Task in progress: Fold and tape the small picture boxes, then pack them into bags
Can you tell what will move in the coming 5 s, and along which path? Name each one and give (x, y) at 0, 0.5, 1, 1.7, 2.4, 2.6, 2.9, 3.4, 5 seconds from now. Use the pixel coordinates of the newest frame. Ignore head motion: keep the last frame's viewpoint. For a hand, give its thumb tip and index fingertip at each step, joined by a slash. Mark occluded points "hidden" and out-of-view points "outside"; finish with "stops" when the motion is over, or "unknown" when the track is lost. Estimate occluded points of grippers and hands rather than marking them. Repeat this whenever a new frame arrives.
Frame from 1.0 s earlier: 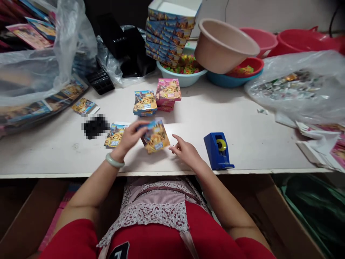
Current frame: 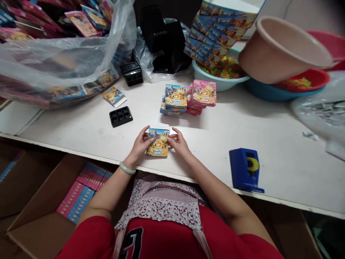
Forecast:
small blue picture box: (158, 142) (185, 162) (185, 168) (192, 163) (200, 161) (200, 163) (196, 165) (187, 145) (175, 91)
white cardboard display tray: outside outside outside outside outside outside outside outside (165, 141)
left hand: (156, 138)/(151, 126) (175, 151)/(176, 151) (179, 158)/(179, 158) (181, 158)/(182, 154) (185, 157)/(189, 154) (187, 159)/(191, 155) (189, 162)/(198, 157) (180, 131)/(182, 128) unknown
right hand: (166, 138)/(170, 128) (195, 157)/(192, 154) (192, 163)/(192, 162) (220, 174)/(219, 167) (261, 190)/(259, 194) (249, 191)/(247, 195) (202, 166)/(198, 155) (198, 150)/(197, 136) (170, 168)/(165, 165)

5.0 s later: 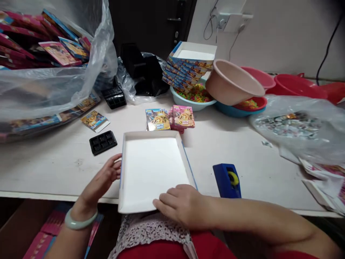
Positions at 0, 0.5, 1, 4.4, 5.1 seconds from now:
bunch of five pink picture boxes: (183, 117) (183, 117) hidden (133, 179) (133, 177)
right hand: (161, 205)/(155, 201) (192, 124)/(192, 117) unknown

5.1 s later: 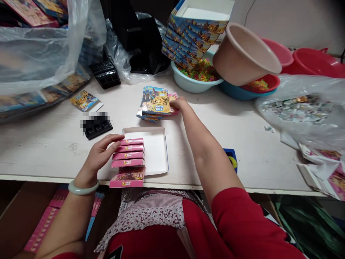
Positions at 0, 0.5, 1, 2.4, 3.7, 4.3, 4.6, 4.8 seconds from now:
bunch of five pink picture boxes: (128, 162) (128, 167) (126, 178) (126, 178) (126, 178) (132, 181) (133, 172) (132, 168)
small bunch of pink picture boxes: hidden (191, 86) (130, 145) (133, 136) stops
bunch of five blue picture boxes: (156, 103) (156, 103) (156, 103) (155, 103) (203, 171) (197, 164) (165, 164) (160, 165)
left hand: (121, 142)/(124, 138) (121, 144)/(128, 149) (112, 152)/(113, 142) unknown

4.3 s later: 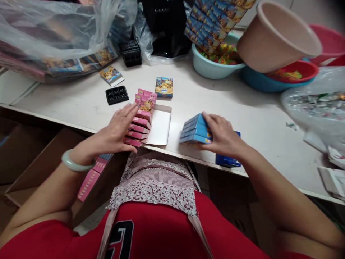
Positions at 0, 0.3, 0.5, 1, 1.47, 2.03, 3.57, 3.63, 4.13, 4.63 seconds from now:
white cardboard display tray: (155, 125) (155, 125) (155, 125) (155, 125) (155, 125) (155, 125) (155, 125) (155, 125) (155, 125) (148, 127)
bunch of five pink picture boxes: (137, 131) (139, 131) (139, 127) (137, 126) (130, 124) (130, 124) (129, 124) (129, 123) (130, 123) (129, 128)
small bunch of pink picture boxes: (145, 103) (145, 103) (145, 103) (145, 103) (145, 103) (145, 103) (138, 108) (138, 107) (139, 104) (138, 110)
bunch of five blue picture boxes: (196, 130) (166, 121) (162, 125) (153, 127) (156, 126) (156, 126) (154, 129) (154, 128) (156, 129) (154, 131)
small bunch of blue picture boxes: (164, 87) (164, 87) (164, 87) (164, 87) (164, 87) (160, 80) (157, 110) (157, 109) (159, 109) (158, 112)
left hand: (141, 151)/(141, 109) (137, 149)/(148, 113) (135, 141)/(144, 112) (135, 143)/(142, 113) (134, 91)/(135, 83) (153, 81)/(151, 79) (134, 104)/(140, 101) (134, 103)/(140, 100) (133, 97)/(139, 97) (132, 102)/(137, 104)
right hand: (194, 144)/(198, 111) (167, 139)/(175, 97) (166, 139)/(168, 102) (149, 142)/(147, 113) (168, 88)/(173, 87) (161, 84)/(167, 76) (155, 112)/(150, 102) (156, 110)/(151, 102) (160, 108)/(156, 103) (160, 112)/(156, 106)

